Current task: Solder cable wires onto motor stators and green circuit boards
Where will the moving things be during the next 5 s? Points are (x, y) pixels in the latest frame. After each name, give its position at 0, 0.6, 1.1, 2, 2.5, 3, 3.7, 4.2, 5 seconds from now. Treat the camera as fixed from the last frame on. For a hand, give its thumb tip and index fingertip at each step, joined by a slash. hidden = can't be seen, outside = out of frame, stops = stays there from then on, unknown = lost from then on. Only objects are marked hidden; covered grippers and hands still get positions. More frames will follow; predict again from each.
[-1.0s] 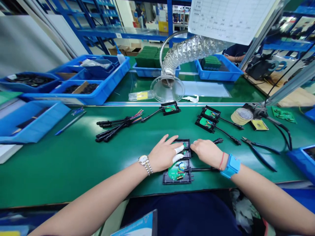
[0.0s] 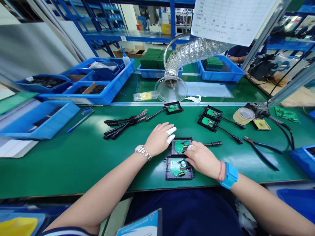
black housing with green circuit board and cable: (179, 168) (197, 148) (199, 144) stops
black housing with green circuit board and cable: (182, 146) (201, 133) (204, 131) stops
black housing with green circuit board and cable: (173, 108) (175, 112) (162, 163) (162, 172) (167, 167) (167, 161) (165, 169) (165, 173) (204, 169)
left hand: (174, 137)/(176, 130) (174, 121)/(176, 117) (158, 180)/(168, 172) (175, 183)/(175, 166) (177, 181)/(181, 165) (176, 179)/(179, 172) (173, 181)/(177, 170) (176, 181)/(184, 175) (201, 164)/(197, 146)
right hand: (186, 159)/(188, 158) (204, 140)/(205, 141) (164, 152)/(162, 152) (190, 164)/(185, 158) (189, 166)/(188, 168) (185, 170)/(186, 174) (187, 170)/(184, 163) (214, 145)/(210, 136) (216, 111)/(217, 107)

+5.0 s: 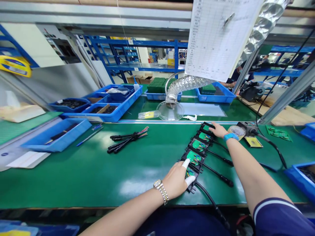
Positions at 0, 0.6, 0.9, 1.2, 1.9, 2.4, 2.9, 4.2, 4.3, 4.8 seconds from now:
black housing with green circuit board and cable: (194, 159) (168, 142) (161, 143) (168, 143) (180, 135) stops
black housing with green circuit board and cable: (199, 147) (184, 149) (182, 149) (182, 149) (180, 145) stops
black housing with green circuit board and cable: (188, 177) (182, 133) (190, 135) (191, 130) (191, 130) (191, 130) (187, 125) (176, 125) stops
black housing with green circuit board and cable: (204, 137) (198, 151) (196, 155) (197, 157) (189, 159) (180, 158) stops
black housing with green circuit board and cable: (208, 128) (213, 159) (210, 172) (209, 174) (193, 184) (176, 183) stops
black cable with colored wire ends: hidden hidden hidden hidden hidden hidden (121, 141) (121, 143) (122, 142) (142, 157)
left hand: (193, 178)/(190, 160) (185, 142)/(185, 133) (186, 143)/(186, 133) (176, 149)/(168, 144) (177, 140)/(181, 138) (168, 137)/(172, 132) (134, 137)/(138, 132) (139, 135)/(142, 133) (140, 136)/(143, 133) (154, 153)/(158, 153)
right hand: (209, 127)/(210, 124) (220, 165)/(218, 158) (222, 171)/(214, 163) (205, 163)/(200, 162) (194, 169)/(190, 167) (189, 154)/(183, 151) (195, 129)/(196, 128) (187, 128)/(188, 125) (197, 129)/(198, 127) (259, 131)/(257, 132)

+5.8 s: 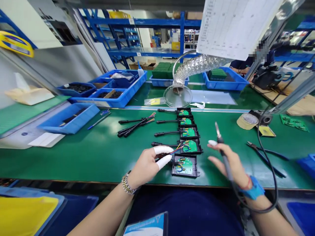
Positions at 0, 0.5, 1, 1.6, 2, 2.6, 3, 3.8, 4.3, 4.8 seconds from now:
black housing with green circuit board and cable: (185, 166) (185, 166) (185, 166) (185, 166) (185, 166) (185, 166) (185, 166) (180, 172) stops
black cable with colored wire ends: (157, 157) (164, 161) (172, 167) (170, 167) (172, 167) (171, 168) (171, 172) (153, 175) stops
soldering iron: (224, 154) (209, 168) (207, 164) (206, 165) (208, 162) (214, 161) (204, 170) (217, 181) (212, 194) (210, 195)
left hand: (172, 157)/(175, 153) (176, 160)/(182, 155) (186, 166)/(188, 162) (188, 170)/(187, 168) (188, 171)/(186, 166) (184, 167)/(186, 168) (182, 164)/(187, 162) (176, 164)/(176, 168) stops
right hand: (213, 157)/(214, 146) (196, 171)/(197, 158) (192, 162)/(196, 152) (191, 164)/(194, 153) (192, 163)/(197, 151) (198, 159)/(202, 148) (193, 165)/(192, 157) (204, 176)/(201, 170) (200, 186)/(193, 175) (198, 187)/(191, 175)

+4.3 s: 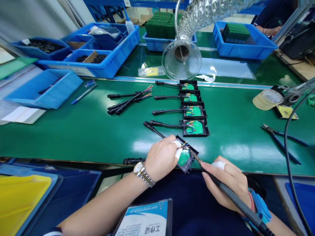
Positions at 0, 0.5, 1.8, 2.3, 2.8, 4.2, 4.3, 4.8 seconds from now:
soldering iron: (224, 187) (221, 188) (223, 183) (222, 186) (225, 185) (230, 187) (232, 180) (216, 168)
right hand: (207, 174)/(201, 163) (204, 174)/(198, 163) (206, 169)/(199, 160) (205, 173)/(198, 163) (205, 170)/(198, 161) (215, 174)/(211, 162) (215, 169)/(213, 157) (204, 160)/(201, 150)

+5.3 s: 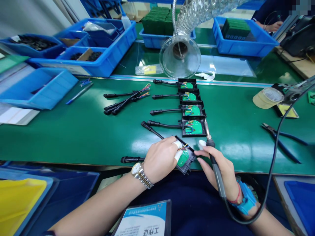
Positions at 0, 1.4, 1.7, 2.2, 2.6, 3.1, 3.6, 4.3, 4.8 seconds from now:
black cable with colored wire ends: (152, 157) (156, 147) (155, 152) stops
soldering iron: (216, 168) (212, 160) (209, 157) (226, 194) (219, 187) (219, 184) (218, 187) (216, 190) (222, 192)
right hand: (202, 162)/(202, 148) (197, 156)/(201, 141) (197, 152)/(199, 138) (210, 178)/(204, 168) (203, 172)/(195, 163) (204, 172)/(195, 163) (203, 173)/(195, 162) (202, 176)/(194, 165) (207, 174)/(198, 165)

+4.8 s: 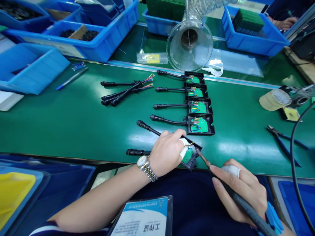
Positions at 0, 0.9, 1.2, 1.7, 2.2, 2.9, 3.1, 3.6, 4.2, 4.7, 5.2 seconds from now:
black housing with green circuit board and cable: (188, 154) (188, 154) (190, 152) (197, 152) (198, 153) (196, 152) (198, 152) (198, 151) (197, 150) stops
black cable with colored wire ends: (157, 151) (158, 152) (163, 158) (173, 161) (163, 153) (168, 160) (170, 161) (172, 160) (169, 160) (166, 160) (166, 158)
soldering iron: (236, 199) (206, 165) (213, 163) (220, 160) (284, 122) (218, 163) (220, 161) (218, 162) (219, 161) (249, 186) (247, 190)
left hand: (182, 147)/(180, 149) (184, 147)/(183, 147) (185, 152)/(190, 143) (186, 159)/(187, 148) (184, 154)/(190, 153) (189, 152)/(193, 150) (192, 157)/(194, 156) (191, 151)/(197, 142) (195, 151)/(195, 153) (193, 150)/(192, 156) (193, 151)/(192, 156)
right hand: (217, 177)/(210, 168) (189, 170)/(196, 148) (197, 167)/(203, 146) (203, 169)/(209, 147) (276, 115)/(273, 116) (202, 165)/(208, 148) (204, 165)/(209, 146) (204, 164)/(208, 147) (204, 164)/(207, 148) (228, 172)/(228, 163) (226, 177)/(220, 168)

